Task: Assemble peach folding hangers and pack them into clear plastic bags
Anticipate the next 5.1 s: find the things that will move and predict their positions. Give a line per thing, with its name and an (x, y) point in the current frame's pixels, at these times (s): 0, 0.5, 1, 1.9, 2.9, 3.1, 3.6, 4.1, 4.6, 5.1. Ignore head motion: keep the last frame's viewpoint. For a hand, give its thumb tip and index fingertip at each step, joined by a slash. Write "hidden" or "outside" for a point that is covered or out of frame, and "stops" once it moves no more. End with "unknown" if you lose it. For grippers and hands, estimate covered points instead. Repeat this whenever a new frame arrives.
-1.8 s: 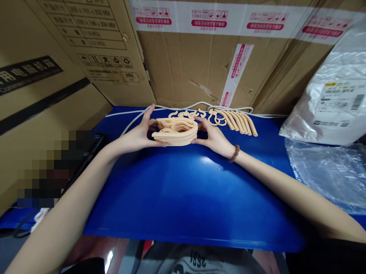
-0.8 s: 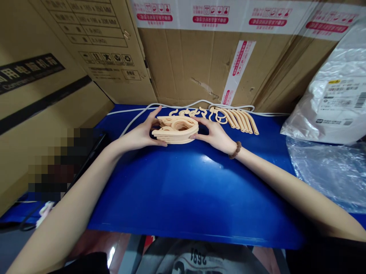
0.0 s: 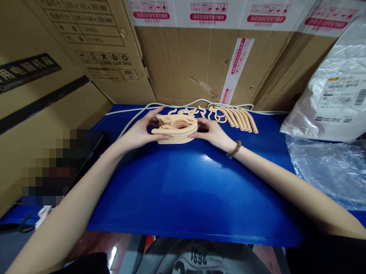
curved peach hanger arm: hidden hidden hidden (246, 119) (246, 119) (246, 119) (246, 119) (251, 123) (258, 134) (265, 131)
curved peach hanger arm: hidden hidden hidden (251, 118) (251, 118) (251, 118) (252, 119) (256, 122) (268, 134) (269, 130)
left hand: (170, 138)/(165, 107) (169, 142)/(165, 108) (168, 138)/(162, 104) (164, 140)/(155, 104) (214, 176)/(215, 152) (212, 176)/(213, 153) (212, 175)/(214, 152) (212, 176)/(214, 153) (212, 175)/(214, 153) (212, 175)/(215, 149)
right hand: (188, 137)/(187, 123) (188, 137)/(187, 120) (187, 136)/(186, 122) (185, 142)/(186, 118) (248, 139)/(250, 125) (247, 139)/(250, 126) (249, 139)/(250, 129) (254, 137)/(256, 138) (261, 143)/(266, 141) (263, 140)/(267, 133)

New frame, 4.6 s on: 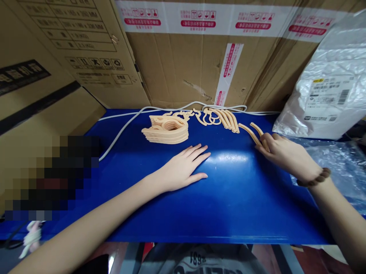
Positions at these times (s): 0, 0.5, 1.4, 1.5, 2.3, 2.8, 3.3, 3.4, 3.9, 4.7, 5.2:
curved peach hanger arm: (251, 134) (258, 131) (213, 167) (213, 167) (215, 169) (215, 169) (216, 170) (217, 171) (220, 178) (193, 145) (198, 167)
curved peach hanger arm: (260, 133) (261, 130) (215, 163) (214, 163) (215, 163) (216, 164) (216, 165) (216, 171) stops
peach hanger hook: hidden hidden hidden hidden (210, 118) (206, 115) (203, 117) (210, 118) (216, 138) (220, 139) (220, 140)
left hand: (208, 177)/(210, 154) (208, 176)/(210, 150) (203, 169)/(206, 164) (203, 169)/(206, 164) (204, 170)/(208, 164) (206, 175)/(204, 165) (205, 173)/(202, 170) (205, 173)/(202, 170) (207, 173)/(204, 171) (198, 146)/(197, 150) (202, 172)/(200, 166)
right hand: (254, 143)/(260, 140) (256, 140)/(260, 132) (219, 173)/(219, 165) (222, 169)/(221, 161) (208, 125)/(214, 125) (206, 120)/(206, 123) (205, 119)/(204, 120) (205, 126)/(206, 129) (213, 145)/(214, 148) (216, 147)/(218, 141) (215, 147)/(220, 144)

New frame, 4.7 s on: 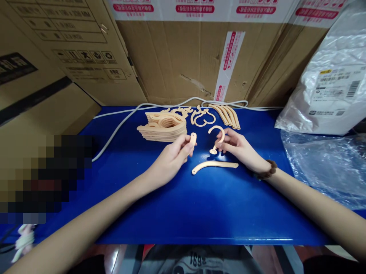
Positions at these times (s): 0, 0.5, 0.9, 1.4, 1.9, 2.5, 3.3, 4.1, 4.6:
curved peach hanger arm: (191, 142) (198, 165) (196, 155) (200, 160) (200, 158) (201, 157) (199, 157) (202, 159) (204, 158)
left hand: (196, 144)/(196, 149) (202, 170)/(199, 165) (198, 157)/(198, 155) (202, 163)/(205, 160) (202, 161)/(205, 156) (202, 160)/(205, 154) (201, 160)/(204, 154) (204, 162)/(204, 157) (206, 162)/(204, 155)
right hand: (215, 144)/(218, 139) (215, 144)/(220, 141) (215, 148)/(217, 130) (216, 143)/(214, 126) (217, 143)/(214, 126) (214, 145)/(214, 127) (214, 147)/(214, 130) (214, 147)/(217, 131) (217, 145)/(217, 129)

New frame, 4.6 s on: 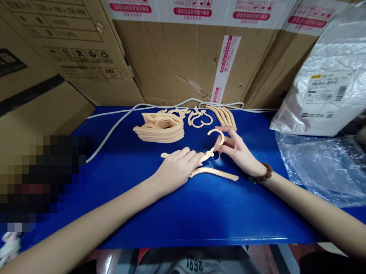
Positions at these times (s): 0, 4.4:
curved peach hanger arm: (201, 159) (188, 167)
peach hanger hook: (219, 139) (213, 152)
left hand: (203, 163)/(202, 156) (181, 172)/(187, 167)
right hand: (214, 146)/(214, 130) (225, 183)/(218, 176)

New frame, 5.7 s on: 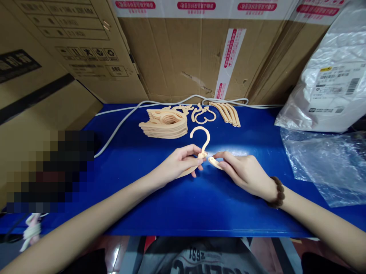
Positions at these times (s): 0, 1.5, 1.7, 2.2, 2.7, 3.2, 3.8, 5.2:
curved peach hanger arm: (188, 171) (183, 178) (183, 177) (190, 174) (194, 175) (179, 165) (181, 166) (214, 173)
curved peach hanger arm: (217, 164) (215, 165) (214, 165) (213, 165) (213, 165) (220, 166) (220, 149) (221, 140)
peach hanger hook: (204, 138) (204, 143) (203, 141) (200, 142) (203, 144) (207, 148) (209, 149) (219, 149)
left hand: (207, 161)/(206, 158) (207, 159)/(209, 160) (207, 158)/(208, 160) (206, 158)/(210, 166) (207, 160)/(205, 176) (206, 169)/(201, 165) (208, 171)/(203, 167) (209, 175)/(212, 165)
right hand: (219, 164)/(214, 160) (213, 168)/(211, 165) (213, 169)/(210, 167) (212, 169)/(210, 168) (211, 169)/(212, 174) (213, 170)/(213, 169) (220, 166)/(216, 162) (229, 153)/(227, 156)

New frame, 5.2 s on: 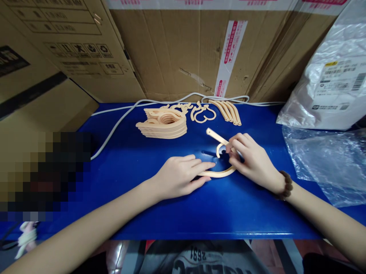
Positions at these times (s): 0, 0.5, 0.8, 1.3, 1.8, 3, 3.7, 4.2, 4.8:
curved peach hanger arm: (215, 174) (218, 166) (217, 166) (217, 166) (212, 167) (210, 165) (215, 169) (217, 169) (211, 165)
curved peach hanger arm: (222, 140) (219, 143) (217, 144) (219, 144) (220, 145) (220, 145) (222, 146) (229, 143) (230, 142)
small peach hanger end piece: hidden hidden hidden hidden hidden (194, 153) (195, 159) (203, 158) (203, 152)
left hand: (210, 177)/(213, 166) (204, 164)/(205, 164) (203, 165)/(206, 165) (199, 155)/(199, 149) (175, 106)/(168, 107) (193, 154)/(192, 154) (199, 159)/(193, 162) (202, 160)/(200, 161) (201, 154)/(197, 158)
right hand: (230, 153)/(229, 156) (232, 150)/(226, 151) (230, 148)/(224, 150) (229, 150)/(224, 150) (220, 166)/(215, 166) (215, 170)/(209, 164) (219, 171)/(218, 174) (220, 173)/(219, 173) (213, 169)/(210, 162)

